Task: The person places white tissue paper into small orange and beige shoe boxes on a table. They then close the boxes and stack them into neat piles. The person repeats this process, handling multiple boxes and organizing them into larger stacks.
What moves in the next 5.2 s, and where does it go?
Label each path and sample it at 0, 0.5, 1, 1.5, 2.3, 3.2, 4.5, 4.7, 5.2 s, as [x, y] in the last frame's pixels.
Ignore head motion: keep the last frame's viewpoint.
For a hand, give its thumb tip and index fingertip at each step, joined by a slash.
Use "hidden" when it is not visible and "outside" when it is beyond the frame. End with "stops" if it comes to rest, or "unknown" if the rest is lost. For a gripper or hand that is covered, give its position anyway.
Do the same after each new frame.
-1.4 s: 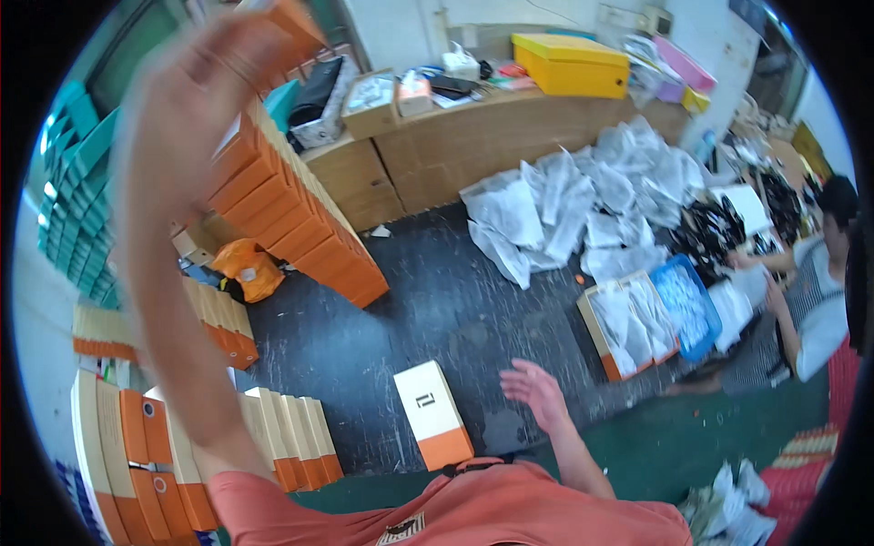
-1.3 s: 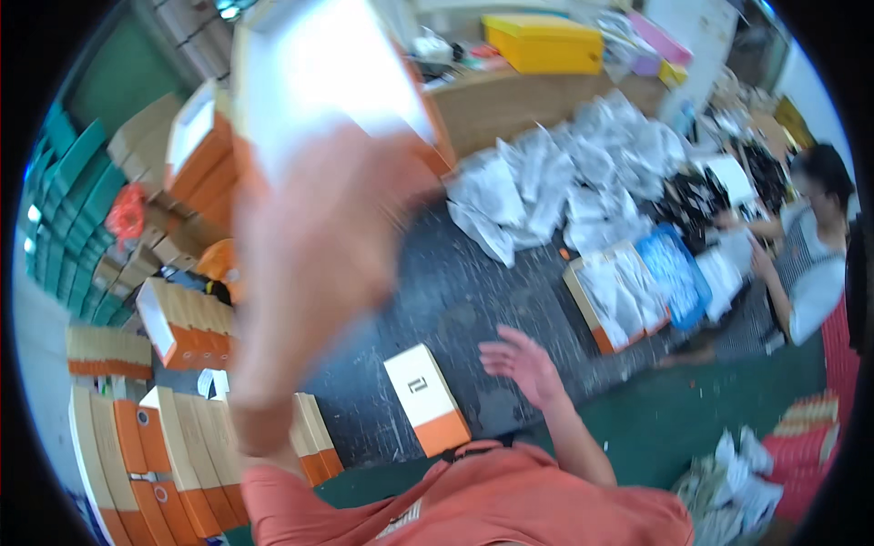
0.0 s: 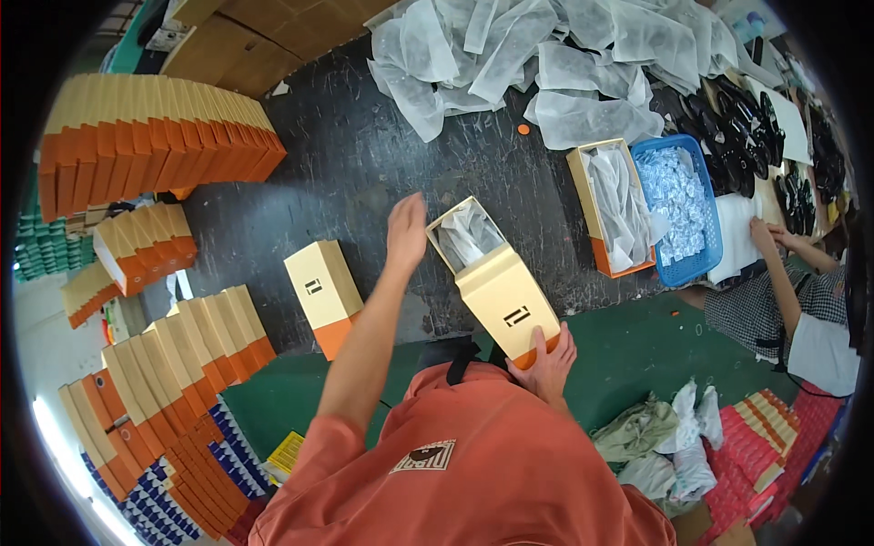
orange and beige shoe box: [492, 280] [485, 268] [467, 264] [467, 264] [270, 289] [121, 478] stops
orange and beige shoe box: [612, 207] [612, 207] [551, 257] [568, 266] [306, 221] [100, 490] stops
left hand: [430, 209]/[429, 209] [484, 180]/[474, 164] [538, 224]/[518, 199] [545, 187]/[537, 180] [309, 437]/[240, 403] [107, 481]/[97, 454] [117, 453]/[96, 433] [115, 454]/[93, 434] [114, 412]/[107, 387]
right hand: [511, 357]/[533, 322] [481, 327]/[511, 275] [573, 325]/[612, 293] [546, 290]/[570, 239] [384, 257]/[360, 239] [130, 348]/[113, 318] unknown

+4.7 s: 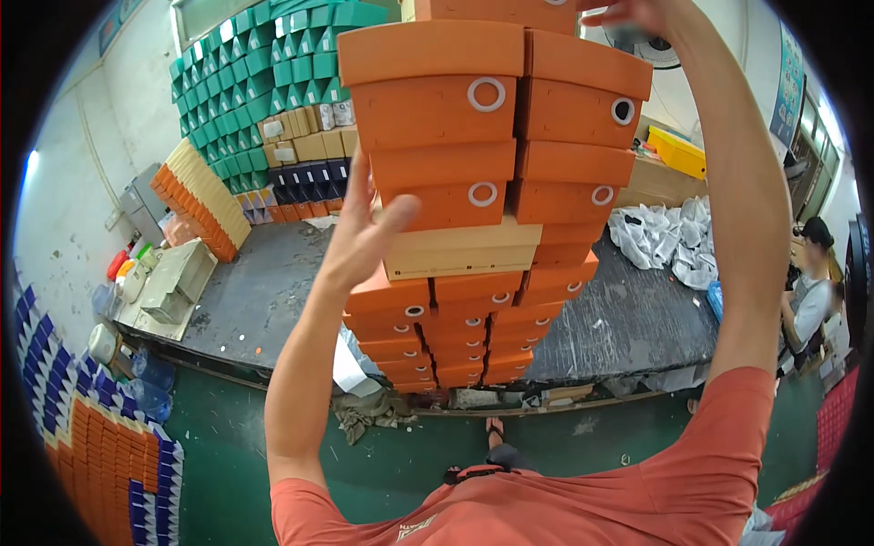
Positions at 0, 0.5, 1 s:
left hand: [406, 192]/[368, 133] [344, 216]/[358, 197] [331, 227]/[352, 219]
right hand: outside [600, 148]/[573, 150] [575, 133]/[551, 136]

